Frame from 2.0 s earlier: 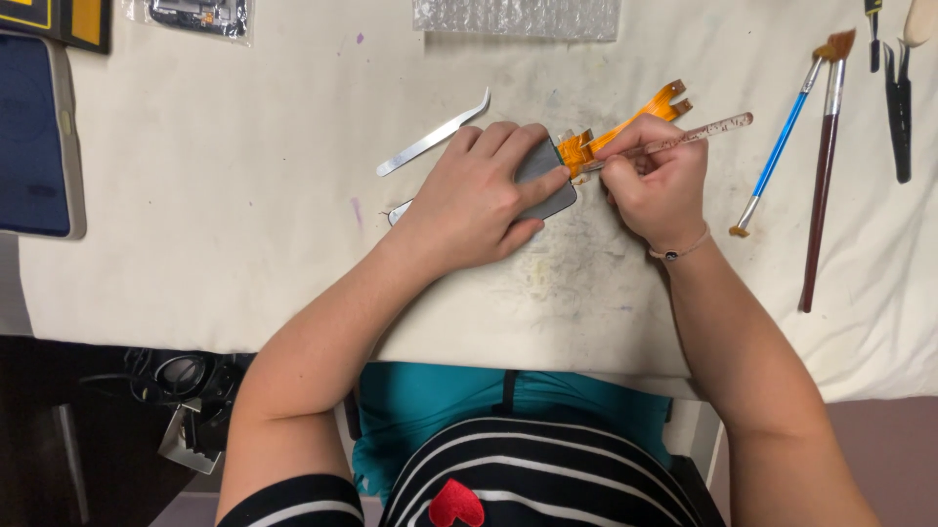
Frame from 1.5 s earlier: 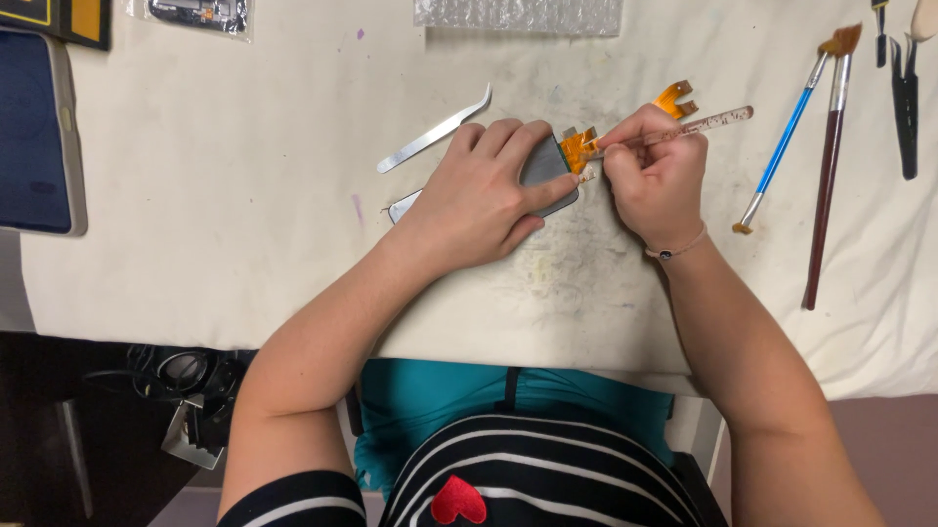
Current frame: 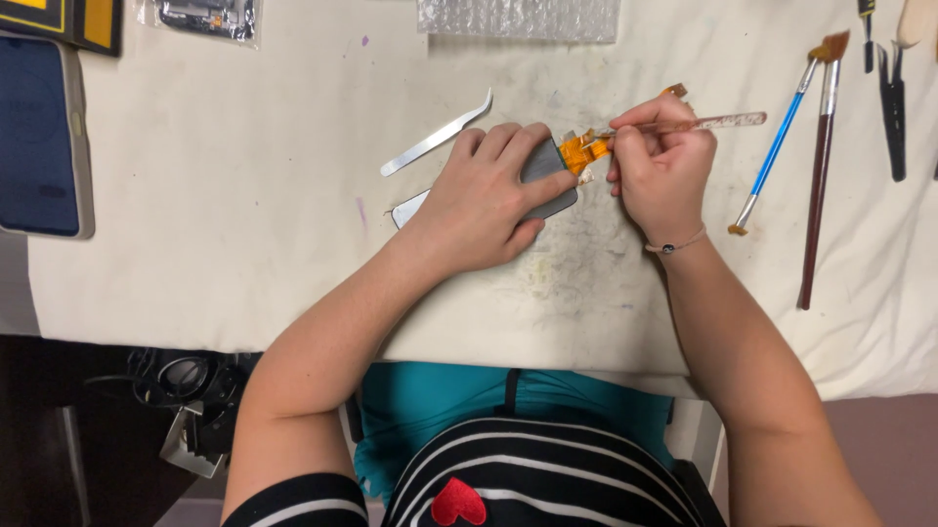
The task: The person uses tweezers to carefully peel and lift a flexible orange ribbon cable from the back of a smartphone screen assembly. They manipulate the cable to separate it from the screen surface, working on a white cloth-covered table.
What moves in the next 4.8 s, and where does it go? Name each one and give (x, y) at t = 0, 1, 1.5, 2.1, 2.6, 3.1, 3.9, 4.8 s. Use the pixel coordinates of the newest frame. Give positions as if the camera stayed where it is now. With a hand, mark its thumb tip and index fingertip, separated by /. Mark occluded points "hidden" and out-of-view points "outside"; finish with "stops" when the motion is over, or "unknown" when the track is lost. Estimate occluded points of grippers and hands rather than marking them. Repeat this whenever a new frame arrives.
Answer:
thin tool with pink patterned handle: (679, 127) (671, 166) (665, 193) (660, 192) (678, 191) (689, 182) (702, 172) (746, 155)
orange ribbon cable: (601, 145) (630, 127) stops
left hand: (539, 224)/(567, 180) (535, 222)/(575, 176) (533, 222)/(577, 176) (535, 224)/(578, 175) (533, 223)/(575, 173) (534, 219)/(589, 159) stops
right hand: (629, 131)/(619, 134) (617, 153)/(607, 143) (633, 177)/(635, 168) (634, 176)/(626, 168) (643, 173)/(638, 166) (656, 163)/(652, 158) (663, 160)/(662, 152) (713, 140)/(710, 132)

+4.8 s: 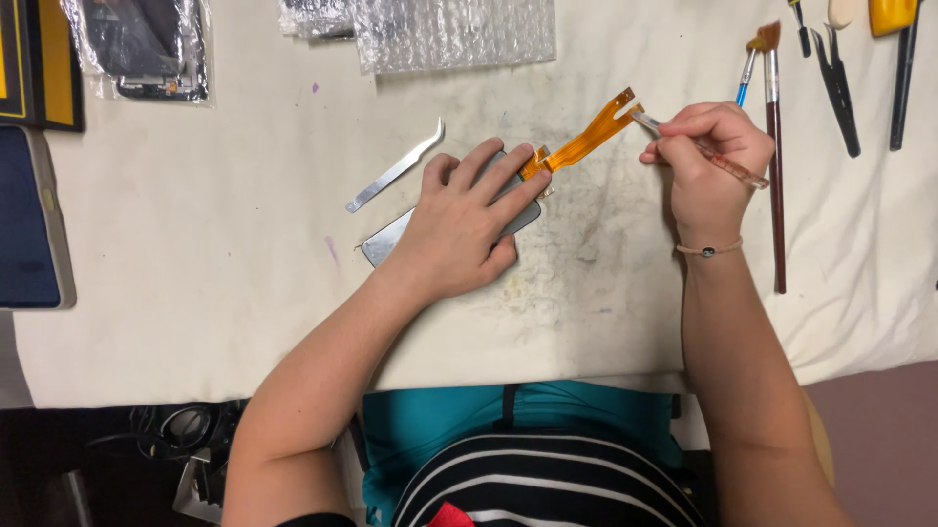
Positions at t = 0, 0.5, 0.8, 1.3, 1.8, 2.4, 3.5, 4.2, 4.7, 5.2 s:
thin tool with pink patterned handle: (701, 151) (685, 163) (671, 169) (642, 188) (638, 182) (666, 152) (687, 138) (673, 146) (658, 161) (630, 185)
left hand: (505, 238)/(543, 175) (504, 239)/(544, 175) (504, 237)/(544, 174) (506, 239)/(545, 174) (504, 241)/(549, 175) (503, 241)/(549, 177) (504, 241)/(547, 176) (501, 239)/(533, 173) (503, 241)/(527, 177) (507, 241)/(524, 182)
right hand: (668, 140)/(662, 133) (653, 151)/(647, 152) (641, 162)/(632, 159) (611, 179)/(600, 178) (606, 170)/(601, 166) (638, 144)/(628, 136) (660, 125)/(653, 123) (649, 133)/(640, 125) (635, 149)/(626, 144) (599, 170)/(594, 168)

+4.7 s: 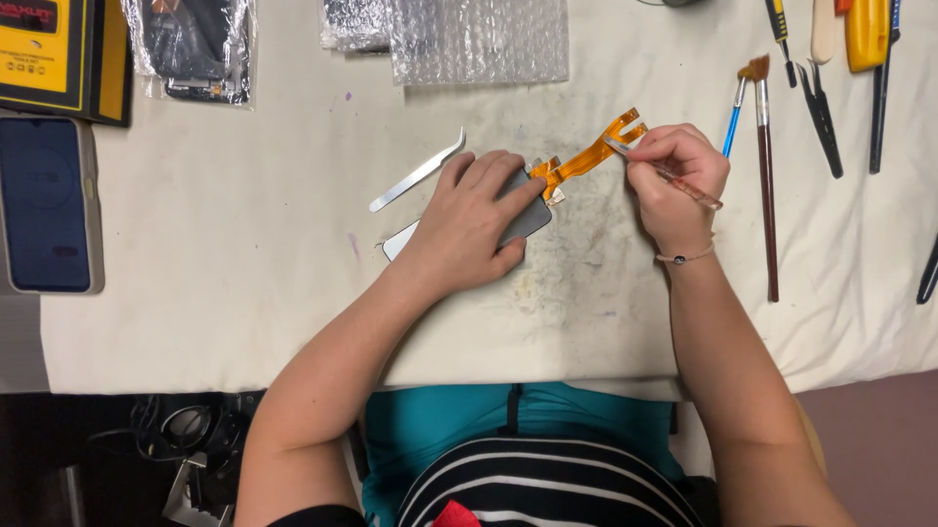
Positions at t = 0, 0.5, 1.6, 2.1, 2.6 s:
thin tool with pink patterned handle: (663, 173) (637, 193) (600, 201) (613, 202) (609, 212)
left hand: (517, 243)/(542, 183) (521, 243)/(539, 188) (514, 238)/(541, 191) (513, 238)/(543, 191) (519, 234)/(551, 218)
right hand: (642, 162)/(633, 156) (608, 180)/(603, 178) (571, 186)/(567, 184) (585, 185)/(580, 183) (576, 197)/(571, 196)

